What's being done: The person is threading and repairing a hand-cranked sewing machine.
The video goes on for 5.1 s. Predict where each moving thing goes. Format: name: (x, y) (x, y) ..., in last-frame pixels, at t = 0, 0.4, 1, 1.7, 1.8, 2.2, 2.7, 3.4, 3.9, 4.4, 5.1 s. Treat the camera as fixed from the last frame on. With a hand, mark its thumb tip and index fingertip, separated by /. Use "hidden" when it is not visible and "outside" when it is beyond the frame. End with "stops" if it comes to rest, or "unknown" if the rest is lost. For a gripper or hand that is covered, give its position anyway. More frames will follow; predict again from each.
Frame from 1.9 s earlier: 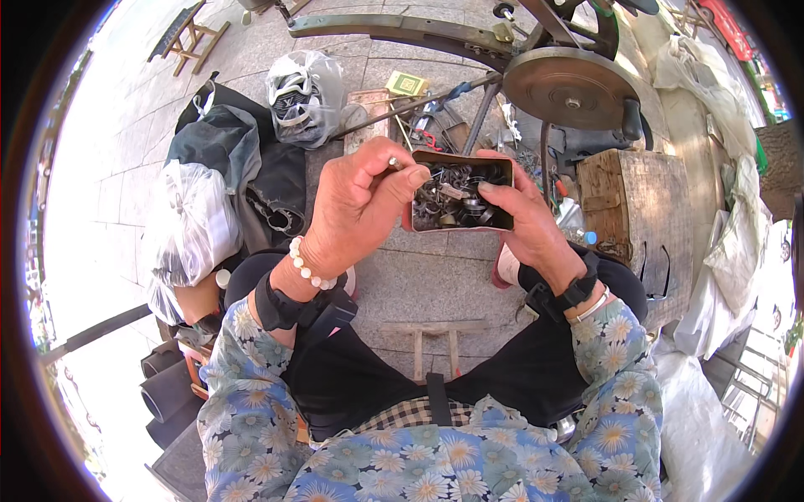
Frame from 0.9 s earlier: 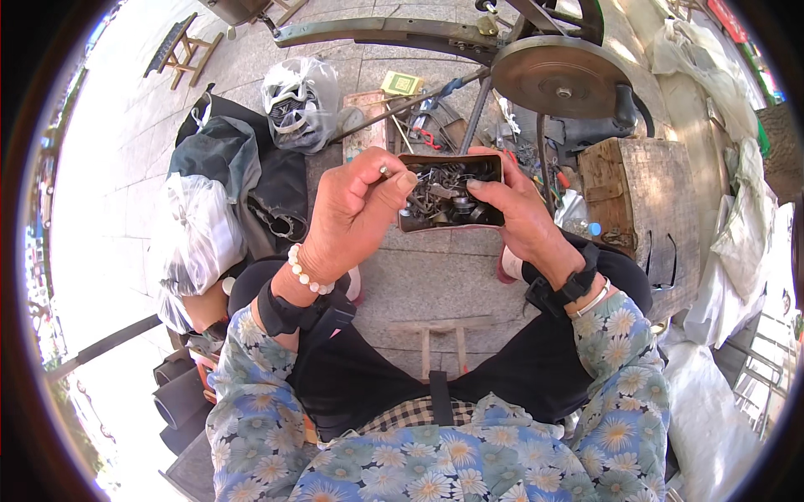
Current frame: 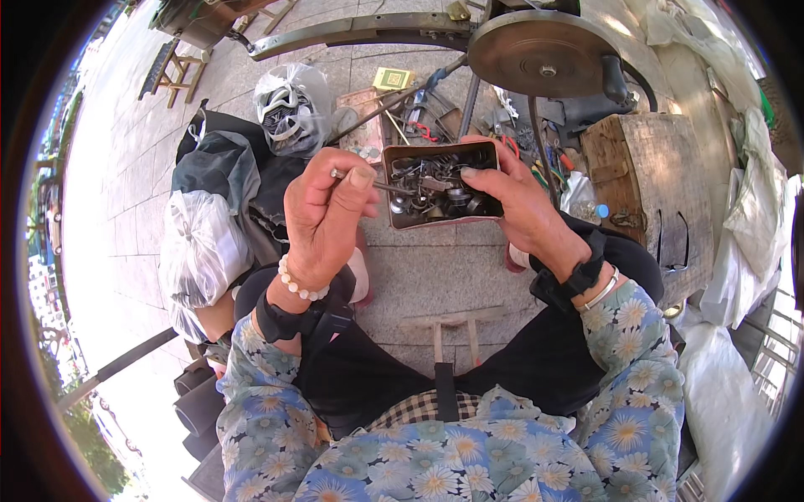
thin metal rod tool: (373, 183) (374, 186) (397, 197) (342, 187) (340, 188) (329, 196) (363, 201) (379, 210) (383, 217) stops
small silver rivet: hidden hidden hidden hidden hidden hidden (392, 186) (410, 194) stops
left hand: (361, 170)/(368, 174) (373, 167)/(376, 178) (398, 199)/(400, 187) (405, 218)/(408, 214) (404, 217)/(407, 211) (399, 212)/(407, 201) (379, 180)/(395, 173) (398, 191)/(413, 176) (406, 201)/(419, 182) (407, 201)/(421, 179) (402, 197)/(422, 175)
right hand: (467, 174)/(460, 146) (461, 175)/(459, 146) (459, 174)/(460, 146) (443, 192)/(444, 161) (443, 192)/(443, 160) (445, 188)/(444, 159) (458, 181)/(456, 153) stops

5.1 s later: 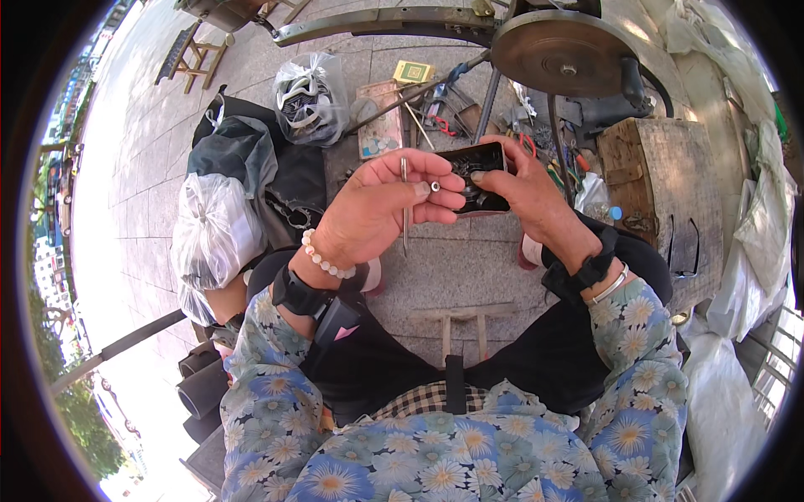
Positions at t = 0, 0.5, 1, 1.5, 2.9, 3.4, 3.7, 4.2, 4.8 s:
red rectangular tin of metal parts: (470, 179) (464, 180) (465, 178) (463, 180) (461, 183) (461, 184) (462, 185) (461, 187) (503, 145)
thin metal rod tool: (404, 206) (368, 177) (359, 174) (360, 169) (375, 181) (375, 185) (369, 163) (354, 164) (361, 168)
small silver rivet: (435, 186) hidden hidden hidden hidden (395, 169) hidden hidden hidden
left hand: (425, 185)/(445, 165) (377, 152)/(393, 132) (369, 148)/(383, 127) (374, 146)/(385, 133) (393, 148)/(409, 164) (383, 141)/(407, 158) (384, 146)/(402, 151) (370, 139)/(386, 141) (379, 129)/(397, 131)
right hand: (480, 178)/(477, 147) (488, 176)/(484, 138) (492, 171)/(484, 130) (490, 175)/(484, 131) (484, 179)/(480, 137) (485, 179)/(479, 138) (488, 180)/(481, 137) (492, 182)/(480, 131) (536, 143)/(525, 141)

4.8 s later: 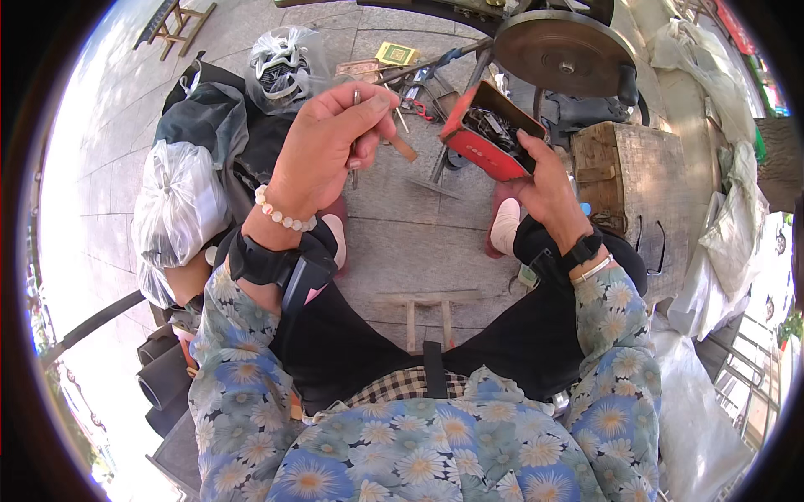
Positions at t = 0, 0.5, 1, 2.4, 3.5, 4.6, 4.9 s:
red rectangular tin of metal parts: (491, 132) (468, 166) (410, 143) stops
thin metal rod tool: (356, 136) (333, 128) (322, 130) hidden hidden (392, 114) (401, 118)
black-framed eyeglasses: (649, 250) (649, 250) (649, 250) (649, 250) (574, 249) (445, 132) (424, 137)
left hand: (381, 97)/(398, 102) (356, 86)/(376, 88) (340, 112)/(357, 110) (395, 94)/(404, 91) (440, 97)/(447, 99) (421, 111)/(432, 107) (424, 112)/(437, 112)
right hand: (525, 134)/(513, 131) (481, 170)/(474, 171) (414, 150)/(424, 153) (625, 263)/(641, 254) (592, 261)/(592, 257) (476, 154)/(470, 154) (454, 154)/(449, 155)

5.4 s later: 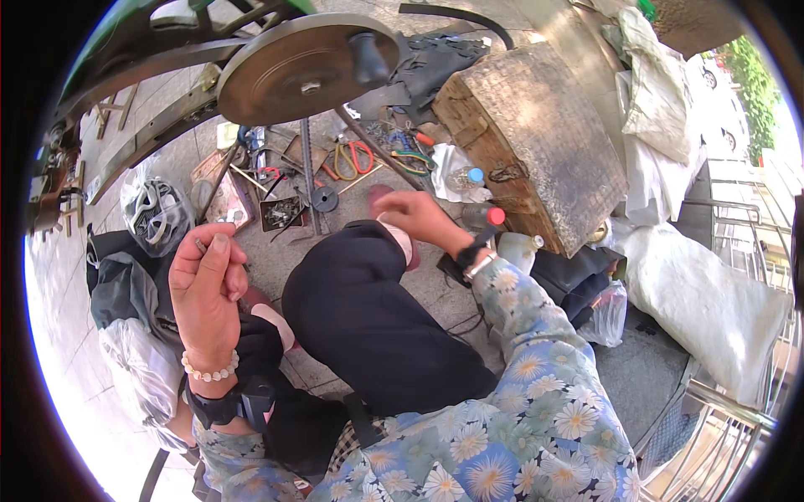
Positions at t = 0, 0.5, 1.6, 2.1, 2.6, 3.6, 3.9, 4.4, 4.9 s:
thin metal rod tool: (209, 251) hidden hidden hidden hidden hidden hidden (326, 255) (265, 280)
hinged wooden chest lid: (546, 138) (555, 139) (640, 133) (653, 134) (651, 120) (639, 104) stops
small translucent plastic bottle: hidden hidden (526, 137) (526, 137) (526, 137) (512, 139) (535, 151) (561, 177) (222, 248)
white bottle cap: hidden hidden hidden hidden hidden hidden (540, 161) (569, 150) (307, 150)
left hand: (216, 237)/(227, 228) (242, 220)/(250, 212) (274, 188)/(278, 187) (293, 194)/(296, 195) (306, 211)/(307, 212) (317, 222)/(319, 218) (331, 218)/(334, 216) (336, 219)/(346, 215) (213, 223)/(258, 223)
right hand: (388, 214)/(382, 203) (498, 181)/(504, 179) (597, 156)/(597, 147) (638, 117)/(632, 116) (680, 108)/(673, 105) (509, 160)/(517, 158) (534, 161)/(542, 158) (568, 169)/(566, 126) (301, 131)/(299, 144)

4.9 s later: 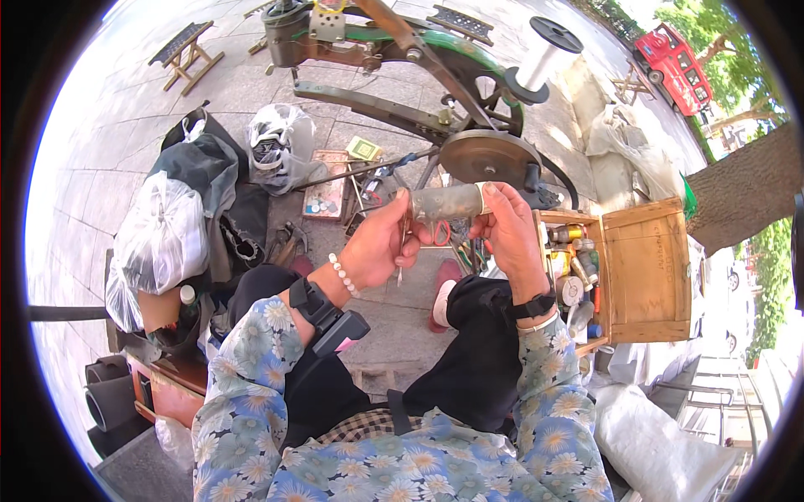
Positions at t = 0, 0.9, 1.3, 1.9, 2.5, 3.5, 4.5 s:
thin metal rod tool: (402, 245) (380, 253) (386, 256) (389, 257) (392, 257) (391, 254) hidden
small translucent plastic bottle: (446, 202) (420, 208) (427, 216) (426, 217) (427, 225) (431, 222) (433, 231)
white bottle cap: (485, 197) (455, 193) (457, 199) (456, 196) (453, 202) (454, 199) (471, 216)
left hand: (401, 190)/(426, 212) (386, 197)/(410, 223) (399, 205)/(419, 230) (393, 202)/(419, 243) (397, 208)/(422, 241) (406, 215)/(419, 241) (420, 226)/(423, 241)
right hand: (492, 187)/(479, 192) (460, 182)/(453, 192) (460, 183)/(456, 203) (463, 187)/(454, 195) (457, 188)/(450, 206) (458, 188)/(452, 213) (470, 202)/(462, 208)

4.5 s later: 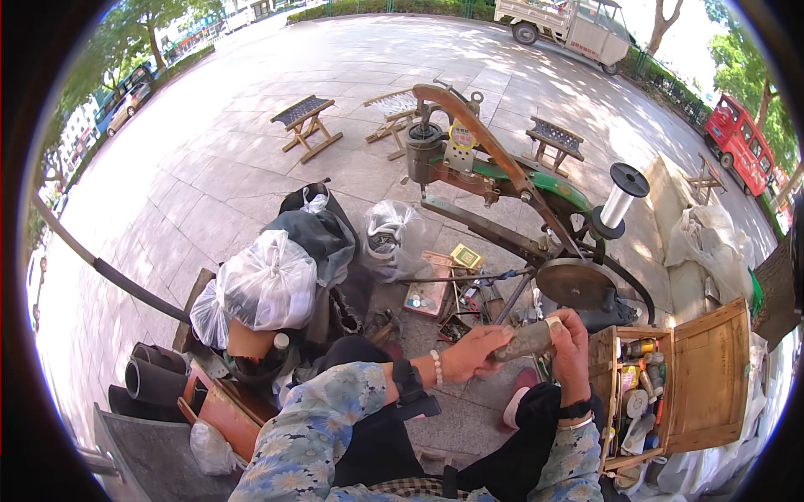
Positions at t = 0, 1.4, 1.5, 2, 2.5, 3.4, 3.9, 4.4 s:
thin metal rod tool: hidden hidden hidden hidden (470, 357) (482, 350) (467, 337) (485, 322)
small translucent plastic bottle: (523, 341) (511, 330) (511, 330) (513, 332) (506, 318) (546, 331) (533, 343) (490, 360)
white bottle cap: (553, 331) (544, 329) (544, 329) (554, 327) (525, 355) (550, 360) (528, 367) (507, 373)
left hand: (511, 336)/(511, 348) (496, 309)/(493, 332) (496, 309)/(492, 334) (493, 309)/(491, 336) (484, 299)/(497, 323) (497, 335)/(506, 327) (485, 314)/(491, 316) (494, 323)/(493, 329)
right hand: (554, 319)/(547, 324) (540, 346)/(545, 323) (540, 346)/(546, 328) (547, 344)/(560, 331) (526, 338)/(521, 321) (545, 339)/(547, 323) (530, 350)/(532, 330) (493, 380)/(499, 356)

